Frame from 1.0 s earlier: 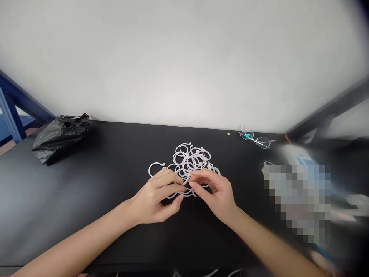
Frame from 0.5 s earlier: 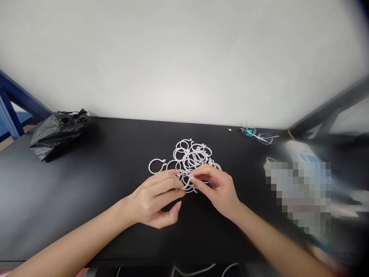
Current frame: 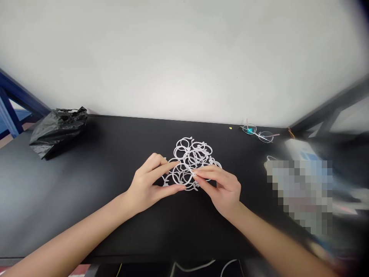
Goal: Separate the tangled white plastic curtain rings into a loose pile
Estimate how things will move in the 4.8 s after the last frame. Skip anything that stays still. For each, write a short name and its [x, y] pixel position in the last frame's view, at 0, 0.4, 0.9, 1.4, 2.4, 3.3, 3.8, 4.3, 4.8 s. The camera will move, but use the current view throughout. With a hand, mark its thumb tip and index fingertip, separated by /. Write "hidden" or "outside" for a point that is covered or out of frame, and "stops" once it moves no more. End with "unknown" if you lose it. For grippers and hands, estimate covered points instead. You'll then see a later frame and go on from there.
white plastic curtain ring: [184, 175] [182, 180] [178, 173] [134, 139] stops
white plastic curtain ring: [156, 164] [156, 164] [156, 164] [156, 164] [158, 154] [181, 177] stops
left hand: [184, 184]/[183, 164] [185, 191]/[181, 169] [182, 183]/[180, 163] [140, 142]/[131, 147] [164, 160]/[164, 150] [182, 189]/[184, 160] [179, 182]/[183, 163] stops
right hand: [197, 178]/[194, 176] [196, 181]/[193, 182] [195, 182]/[197, 167] [213, 163]/[213, 153] [207, 166]/[203, 161] [195, 178]/[188, 177] stops

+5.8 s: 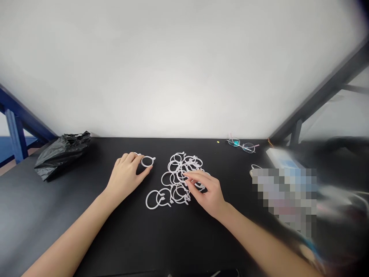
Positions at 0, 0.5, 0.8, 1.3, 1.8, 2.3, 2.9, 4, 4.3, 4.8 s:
white plastic curtain ring: [147, 162] [139, 163] [139, 166] stops
white plastic curtain ring: [153, 199] [153, 199] [153, 199] [154, 198] [164, 186] [174, 186] [174, 184] [172, 182] [149, 167] [131, 162]
left hand: [149, 165]/[145, 157] [142, 165]/[138, 153] [143, 168]/[142, 163] [153, 211]/[162, 188] [162, 196]/[169, 180] [174, 198]/[177, 178] [177, 191]/[180, 176] [174, 188]/[175, 172] [152, 171]/[151, 162] [134, 165]/[133, 157]
right hand: [190, 180]/[183, 176] [191, 179]/[184, 176] [191, 179]/[185, 177] [192, 180]/[185, 178] [190, 184]/[183, 176] [185, 188]/[181, 187] [186, 185]/[183, 183] [187, 182]/[184, 174] [191, 178]/[189, 171] [191, 178]/[189, 171]

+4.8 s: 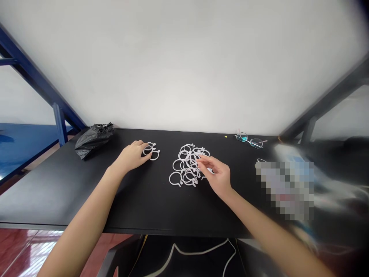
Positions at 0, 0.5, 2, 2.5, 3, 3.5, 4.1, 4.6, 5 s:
white plastic curtain ring: [175, 178] [175, 178] [180, 168] [184, 167] [183, 167] [183, 167] [181, 165] [157, 156] [157, 155]
left hand: [151, 153]/[149, 146] [170, 165]/[172, 161] [182, 162]/[178, 166] [188, 177]/[186, 161] [189, 177]/[185, 160] [187, 180]/[185, 164] [181, 171]/[182, 162] [159, 157]/[154, 153] [160, 158]/[158, 151]
right hand: [200, 164]/[198, 158] [199, 164]/[198, 159] [190, 175]/[186, 167] [195, 172]/[190, 164] [197, 173]/[192, 166] [197, 173]/[192, 170] [193, 174]/[191, 165] [196, 170]/[194, 163] [197, 168]/[194, 163]

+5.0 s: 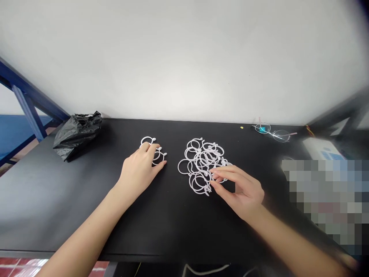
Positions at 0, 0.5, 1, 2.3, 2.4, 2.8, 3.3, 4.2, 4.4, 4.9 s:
white plastic curtain ring: [184, 167] [184, 166] [180, 166] [195, 182] [196, 182] [198, 178] stops
left hand: [162, 158]/[159, 150] [183, 174]/[182, 173] [179, 172]/[177, 176] [199, 186]/[192, 189] [199, 187]/[192, 189] [204, 188]/[193, 162] [201, 189]/[199, 165] stops
right hand: [213, 179]/[212, 176] [219, 175]/[219, 175] [223, 176]/[222, 178] [207, 181]/[203, 178] [208, 182]/[203, 182] [212, 182]/[209, 182] [213, 183]/[209, 181] [215, 182]/[208, 185] [215, 182]/[208, 184] [213, 181]/[211, 179]

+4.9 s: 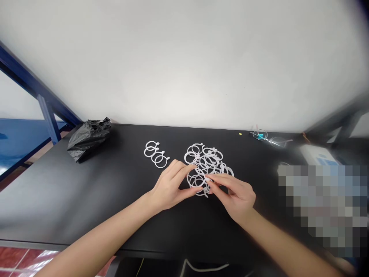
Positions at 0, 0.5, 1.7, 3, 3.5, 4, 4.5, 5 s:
white plastic curtain ring: [197, 178] [168, 152] [164, 150] stops
white plastic curtain ring: hidden [192, 170] [192, 170] [191, 166] [201, 176] [197, 180] [190, 186] [190, 188]
left hand: [201, 187]/[198, 168] [172, 154]/[169, 152] [175, 155]/[174, 149] [192, 171]/[194, 171] [203, 186]/[205, 183] [201, 184]/[205, 171] [201, 190]/[197, 181] [200, 190]/[197, 184]
right hand: [211, 182]/[208, 179] [223, 171]/[225, 169] [241, 175]/[253, 176] [245, 150]/[236, 163] [209, 176]/[209, 173] [207, 184]/[204, 185] [208, 191]/[198, 185] [208, 193]/[200, 187]

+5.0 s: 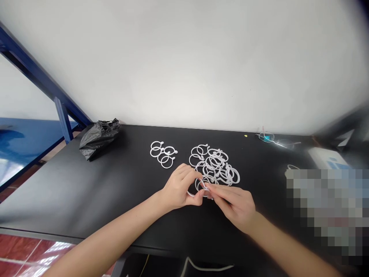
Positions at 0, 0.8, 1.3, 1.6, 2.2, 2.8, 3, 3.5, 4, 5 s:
white plastic curtain ring: [196, 188] [196, 189] [199, 189] [201, 188] [202, 179] [166, 153] [167, 152] [167, 155] [165, 160] [165, 160]
left hand: [206, 190]/[203, 184] [204, 191]/[202, 187] [211, 194]/[206, 191] [212, 195]/[207, 189] [205, 180]/[207, 181] [171, 150]/[171, 146] [173, 151]/[171, 147] [176, 151]/[176, 151] [193, 169]/[194, 168] [191, 163]/[190, 167]
right hand: [214, 193]/[206, 186] [214, 194]/[204, 188] [215, 191]/[207, 186] [216, 191]/[209, 187] [220, 185]/[214, 183] [225, 184]/[219, 183] [223, 183]/[218, 183] stops

